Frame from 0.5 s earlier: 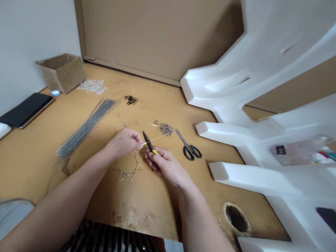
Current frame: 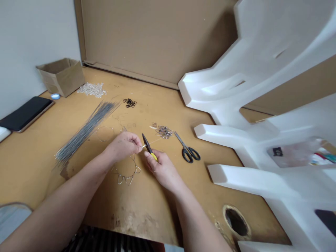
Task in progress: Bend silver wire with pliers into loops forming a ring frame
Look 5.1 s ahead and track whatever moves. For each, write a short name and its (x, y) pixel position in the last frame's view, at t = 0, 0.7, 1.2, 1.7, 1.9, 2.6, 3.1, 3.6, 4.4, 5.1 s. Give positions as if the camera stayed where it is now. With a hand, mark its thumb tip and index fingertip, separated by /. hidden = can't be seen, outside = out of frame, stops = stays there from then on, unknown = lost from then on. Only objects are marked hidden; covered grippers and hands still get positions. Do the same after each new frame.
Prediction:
yellow-handled pliers: (151, 152) (150, 153) (149, 151) (147, 152) (146, 150) (147, 149) (147, 149) (148, 150) (152, 146) (139, 167)
silver wire strand: (151, 143) (151, 141) (151, 141) (150, 141) (149, 140) (149, 140) (149, 139) (149, 140) (154, 135) (147, 135)
right hand: (144, 151)/(148, 162) (142, 150)/(148, 160) (141, 149)/(148, 158) (140, 148)/(147, 158) (140, 148)/(146, 156) (143, 147)/(142, 156) (142, 148)/(145, 159) (142, 148)/(147, 158) (147, 145)/(148, 152) (134, 168)/(136, 173)

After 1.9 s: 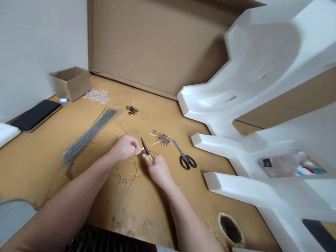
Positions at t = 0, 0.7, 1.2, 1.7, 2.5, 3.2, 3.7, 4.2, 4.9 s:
yellow-handled pliers: (148, 154) (150, 152) (151, 153) (150, 154) (153, 151) (142, 169) (142, 168) (151, 157) (147, 158)
silver wire strand: (150, 146) (150, 145) (150, 144) (150, 145) (154, 141) (149, 141) (141, 127) (139, 118) (154, 134)
left hand: (138, 152)/(138, 151) (139, 151)/(139, 150) (140, 150)/(139, 150) (140, 151)/(140, 151) (138, 149)/(138, 148) (145, 149)/(142, 147) (141, 139)/(138, 138) (138, 136)/(136, 135) (149, 148)/(147, 146)
right hand: (141, 153)/(147, 160) (145, 152)/(143, 160) (144, 152)/(146, 163) (143, 152)/(147, 162) (147, 150)/(148, 157) (135, 171)/(137, 176) (135, 171)/(141, 176) (148, 158)/(154, 157) (141, 153)/(140, 153)

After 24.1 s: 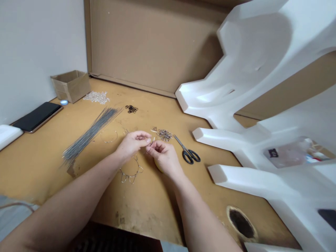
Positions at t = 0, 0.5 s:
left hand: (151, 140)/(150, 139) (144, 137)/(144, 137)

